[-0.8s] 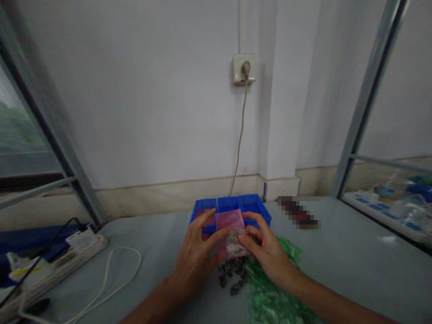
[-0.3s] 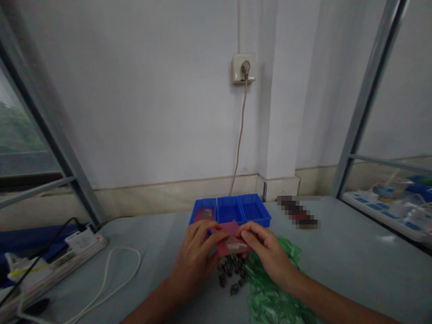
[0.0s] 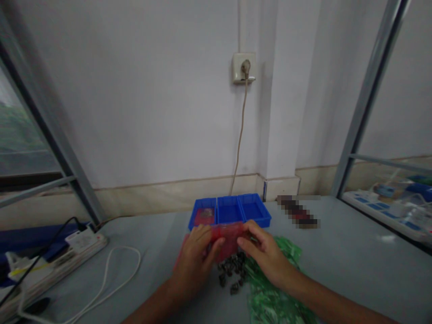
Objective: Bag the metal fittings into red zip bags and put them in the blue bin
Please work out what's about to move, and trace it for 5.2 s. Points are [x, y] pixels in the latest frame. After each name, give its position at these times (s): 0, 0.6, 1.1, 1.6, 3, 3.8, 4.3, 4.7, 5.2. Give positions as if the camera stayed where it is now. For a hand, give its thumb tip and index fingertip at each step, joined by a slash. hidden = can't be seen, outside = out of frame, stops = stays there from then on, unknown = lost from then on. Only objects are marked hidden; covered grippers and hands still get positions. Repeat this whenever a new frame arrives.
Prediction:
red zip bag with metal fittings: [227, 239] [239, 243] [232, 235] [228, 240] [232, 243] [226, 230] [238, 236] [233, 229] [226, 242]
left hand: [222, 240]/[225, 239] [222, 255]/[235, 245] [218, 245]/[229, 232] [221, 240]/[224, 228] [219, 237]/[225, 227] [222, 236]/[226, 233] [228, 260]/[234, 246] [216, 251]/[234, 236] [220, 241]/[227, 238]
right hand: [238, 237]/[238, 240] [244, 225]/[243, 233] [240, 229]/[245, 243] [242, 231]/[244, 238] [242, 233]/[240, 229] [241, 234]/[237, 234] [245, 225]/[249, 219] [246, 226]/[244, 239] [245, 237]/[235, 243]

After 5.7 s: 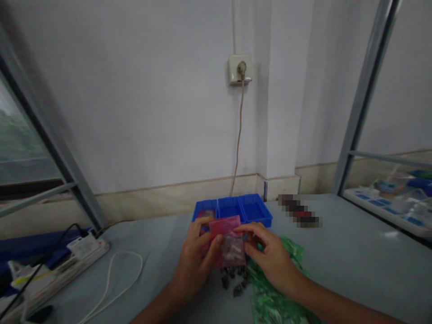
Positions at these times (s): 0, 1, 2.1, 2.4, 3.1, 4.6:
left hand: [221, 236]/[226, 237] [222, 247]/[229, 239] [227, 248]/[225, 244] [229, 251]/[227, 242] [234, 256]/[235, 242] [230, 254]/[232, 236]
right hand: [243, 243]/[234, 233] [242, 232]/[243, 237] [240, 239]/[239, 243] [239, 243]/[241, 247] [238, 245]/[236, 249] [236, 248]/[230, 236]

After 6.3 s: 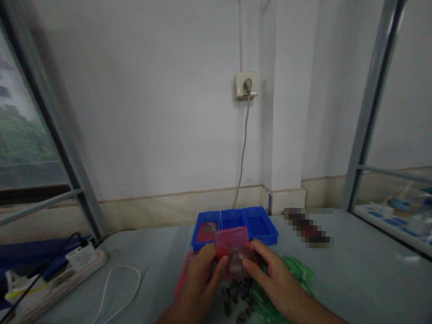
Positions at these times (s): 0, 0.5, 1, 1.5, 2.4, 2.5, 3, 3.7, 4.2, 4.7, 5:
red zip bag with metal fittings: [234, 251] [236, 255] [235, 259] [234, 259] [233, 259] [233, 260] [236, 259] [235, 255] [237, 248] [237, 258] [240, 267]
left hand: [228, 258]/[229, 264] [229, 259]/[227, 267] [229, 259]/[231, 259] [226, 258]/[227, 264] [227, 255]/[229, 261] [227, 255]/[230, 260] [226, 262]/[223, 241] [227, 263]/[231, 262] [221, 255]/[234, 247] [222, 252]/[222, 231] [224, 258]/[233, 243]
right hand: [242, 259]/[241, 260] [246, 249]/[249, 260] [245, 253]/[247, 263] [243, 256]/[246, 265] [246, 259]/[237, 254] [245, 263]/[237, 255] [247, 249]/[249, 262] [250, 246]/[244, 262] [249, 252]/[241, 245] [246, 250]/[247, 256] [247, 251]/[248, 241]

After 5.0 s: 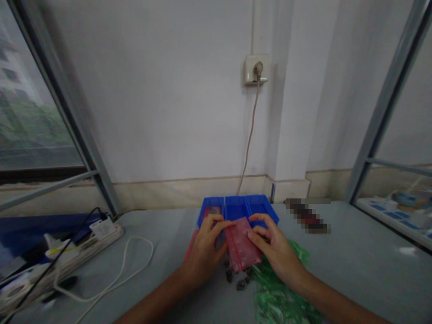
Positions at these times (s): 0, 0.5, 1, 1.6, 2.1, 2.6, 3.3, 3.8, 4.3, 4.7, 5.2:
red zip bag with metal fittings: [242, 243] [214, 205] [213, 210] stops
left hand: [227, 236]/[236, 224] [208, 210]/[205, 202] [206, 214]/[210, 213] [210, 214]/[211, 215] [211, 217]/[213, 218] [211, 218]/[214, 219] [212, 218]/[214, 219] [220, 226]/[219, 230] [207, 265]/[213, 248] [203, 254]/[207, 250] [207, 242]/[206, 246]
right hand: [248, 230]/[249, 223] [251, 225]/[247, 225] [247, 236]/[243, 239] [246, 239]/[243, 244] [245, 239]/[243, 246] [244, 240]/[243, 248] [243, 240]/[242, 248] [242, 250]/[239, 246] [242, 255]/[240, 248] stops

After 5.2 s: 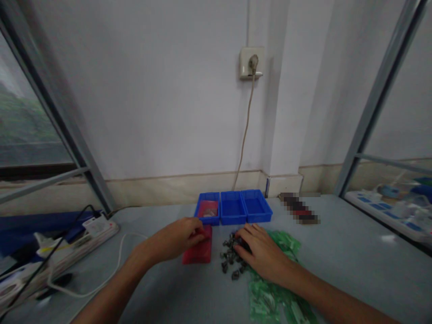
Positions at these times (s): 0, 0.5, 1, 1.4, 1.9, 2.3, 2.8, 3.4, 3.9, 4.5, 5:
red zip bag with metal fittings: [198, 246] [199, 246] [220, 239] [227, 236] [232, 223] [232, 223] [231, 225] [232, 224] [233, 232] [237, 230] [232, 215]
left hand: [202, 236]/[201, 241] [208, 232]/[202, 239] [221, 226]/[223, 233] [220, 221]/[222, 208] [218, 224]/[228, 210] [224, 233]/[230, 219] [221, 235]/[229, 224] [226, 231]/[230, 224] [229, 226]/[228, 218] [224, 231]/[233, 217] [225, 223]/[225, 230]
right hand: [237, 246]/[237, 243] [236, 246]/[235, 242] [231, 252]/[225, 253] [238, 239]/[230, 243] [242, 227]/[235, 229] [241, 226]/[236, 227] [244, 223]/[236, 229] [240, 230]/[233, 226] [240, 224]/[240, 230] [242, 220]/[242, 214] [242, 221]/[242, 229]

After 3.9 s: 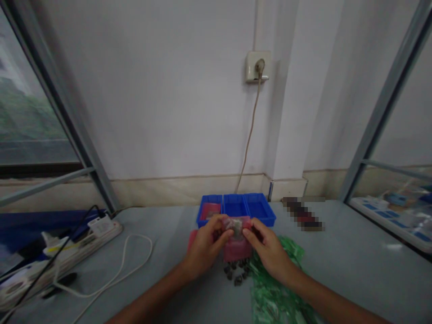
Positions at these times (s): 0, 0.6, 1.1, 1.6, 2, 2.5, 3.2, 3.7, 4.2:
red zip bag with metal fittings: [237, 238] [241, 237] [236, 222] [235, 227] [232, 230] [231, 234] [234, 223] [222, 221] [211, 210]
left hand: [233, 231]/[232, 222] [227, 235]/[236, 222] [228, 228]/[228, 234] [227, 231]/[225, 219] [222, 238]/[231, 224] [227, 227]/[227, 241] [221, 237]/[233, 222] [216, 216]/[219, 218] [207, 202]/[209, 197]
right hand: [243, 229]/[243, 235] [246, 225]/[246, 218] [246, 225]/[246, 233] [242, 224]/[249, 231] [242, 225]/[238, 230] [240, 224]/[244, 232] [245, 220]/[244, 230] [242, 227]/[237, 232] [243, 229]/[239, 229]

